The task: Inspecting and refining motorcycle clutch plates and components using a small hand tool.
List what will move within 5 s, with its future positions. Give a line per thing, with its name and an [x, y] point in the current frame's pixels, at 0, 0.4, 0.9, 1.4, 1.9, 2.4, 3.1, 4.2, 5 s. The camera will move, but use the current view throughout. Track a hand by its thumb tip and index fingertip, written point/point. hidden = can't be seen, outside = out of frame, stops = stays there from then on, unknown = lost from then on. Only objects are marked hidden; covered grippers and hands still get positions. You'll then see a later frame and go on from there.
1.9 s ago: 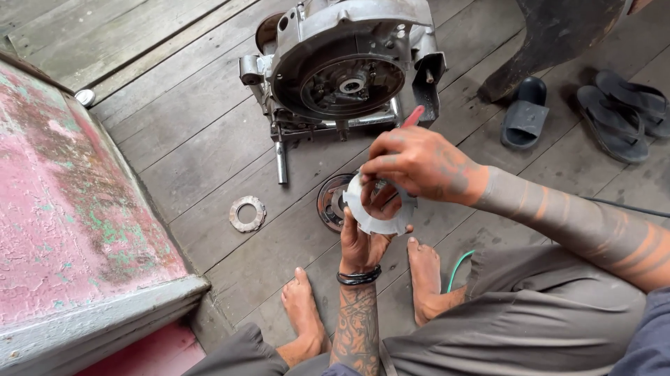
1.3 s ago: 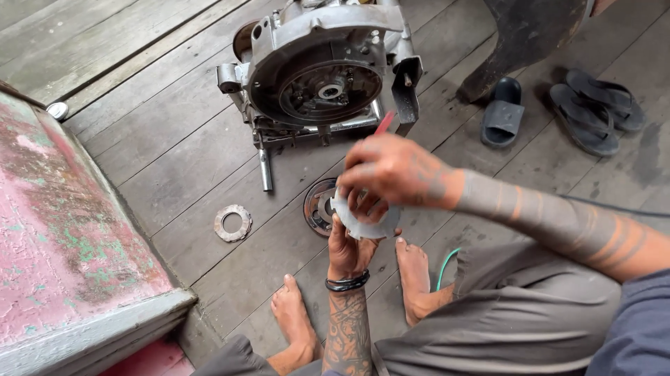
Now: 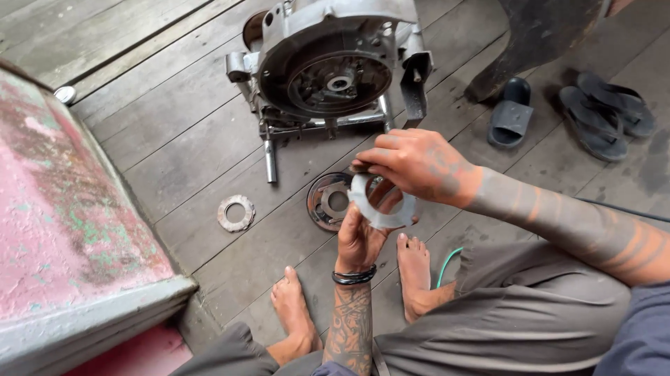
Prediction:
left hand: [357, 206]/[369, 175] [355, 208]/[364, 182] [342, 203]/[360, 179] [348, 213]/[356, 182] [355, 214]/[363, 174] [351, 213]/[358, 181] [356, 212]/[360, 174] [344, 208]/[361, 181] [353, 206]/[365, 179]
right hand: [368, 167]/[364, 160] [358, 196]/[354, 189] [365, 181]/[364, 172] [358, 201]/[357, 192] [371, 168]/[371, 158] [358, 199]/[355, 192] [367, 172]/[365, 164] [357, 190]/[356, 182] [356, 190]/[353, 184]

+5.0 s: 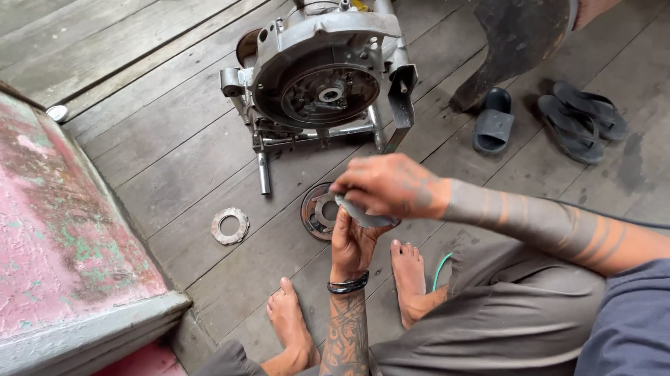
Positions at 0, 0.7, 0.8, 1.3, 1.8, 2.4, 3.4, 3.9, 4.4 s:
small red-handled tool: hidden hidden hidden hidden hidden [418, 149] [369, 142] [380, 135] [388, 129]
left hand: [345, 213]/[356, 187] [335, 212]/[350, 187] [340, 211]/[354, 184] [338, 216]/[354, 195] [336, 210]/[354, 185] [331, 205]/[357, 181] [321, 208]/[349, 190] [323, 207]/[352, 184] [326, 206]/[359, 182]
right hand: [346, 197]/[344, 191] [340, 205]/[338, 198] [352, 185]/[350, 177] [343, 209]/[341, 201] [353, 189]/[351, 182] [353, 186]/[343, 182] [341, 197]/[333, 201] [347, 185]/[341, 192] [356, 174]/[351, 181]

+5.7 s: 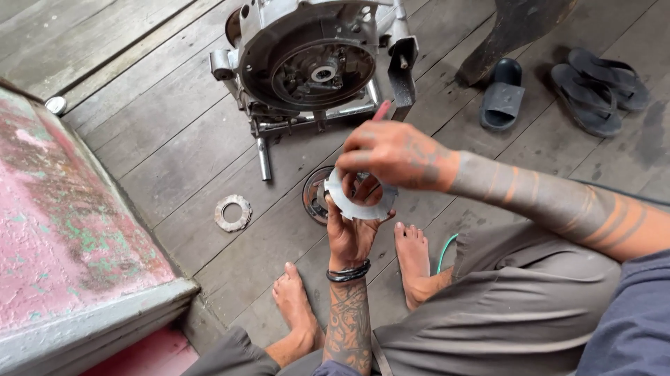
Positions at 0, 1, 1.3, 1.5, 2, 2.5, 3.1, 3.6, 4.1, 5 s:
small red-handled tool: [380, 113] [361, 133] [361, 133] [372, 118] [379, 108] [368, 120] [370, 120] [375, 120] [398, 108] [389, 110]
left hand: [325, 194]/[352, 173] [327, 195]/[346, 178] [326, 196]/[350, 174] [330, 196]/[352, 169] [336, 196]/[358, 167] [342, 200]/[356, 170] [340, 200]/[359, 170] [342, 206]/[352, 170] [344, 209]/[359, 173] [332, 197]/[361, 171]
right hand: [350, 158]/[343, 169] [344, 176]/[332, 191] [344, 176]/[331, 189] [351, 164]/[340, 172] [347, 155]/[343, 159] [345, 169]/[333, 178] [346, 180]/[336, 179] [348, 170]/[338, 175] [356, 152]/[349, 152] [348, 157]/[342, 160]

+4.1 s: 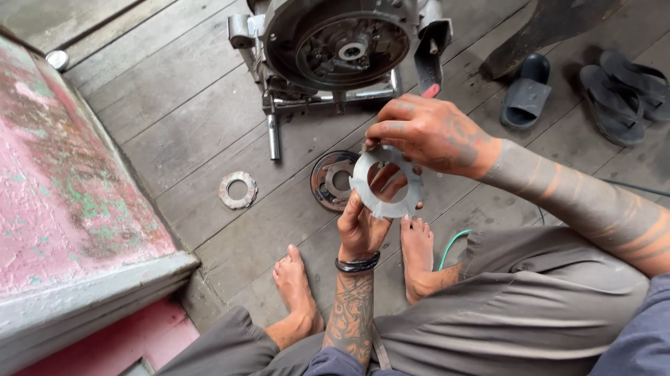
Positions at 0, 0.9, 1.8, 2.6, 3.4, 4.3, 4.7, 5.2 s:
silver notched clutch plate: [387, 183] [381, 181] [385, 183] [383, 195] [383, 179] [372, 185] [378, 178] [369, 187]
small red-handled tool: [428, 94] [419, 95] [427, 107] hidden hidden hidden hidden hidden
left hand: [357, 196]/[375, 160] [344, 183]/[376, 158] [351, 181]/[380, 158] [353, 188]/[374, 167] [357, 189]/[369, 160] [343, 186]/[364, 161] [347, 183]/[369, 159] [344, 187]/[360, 163]
right hand: [378, 137]/[370, 137] [370, 142]/[363, 144] [372, 151]/[365, 152] [363, 182]/[360, 175] [379, 151]/[379, 146] [369, 173]/[372, 167] [380, 155]/[382, 148] [365, 184]/[368, 179]

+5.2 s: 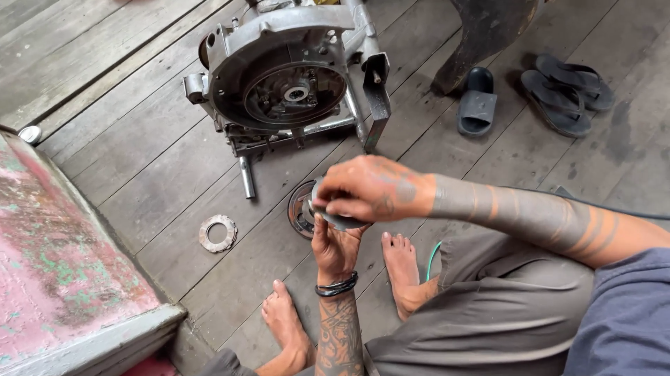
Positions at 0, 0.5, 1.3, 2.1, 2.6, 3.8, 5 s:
right hand: [327, 211]/[331, 206] [334, 194]/[335, 190] [324, 204]/[324, 199] [328, 191]/[331, 187] [331, 192]/[334, 188] [322, 209]/[324, 204] [329, 203]/[330, 198]

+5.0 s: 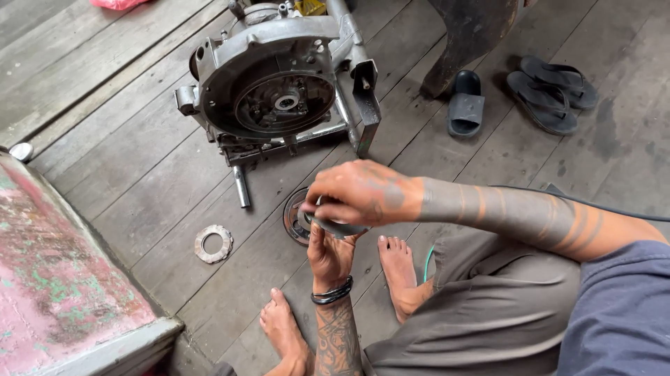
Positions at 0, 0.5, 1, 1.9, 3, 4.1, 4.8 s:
silver notched clutch plate: [336, 222] [343, 211] [333, 229] [334, 221] [335, 223] [341, 210] [340, 221]
right hand: [321, 208]/[321, 203] [329, 188]/[331, 184] [315, 212]/[315, 205] [313, 220]/[313, 213] [316, 209]/[317, 203] [323, 201]/[323, 198] [320, 204]/[320, 201]

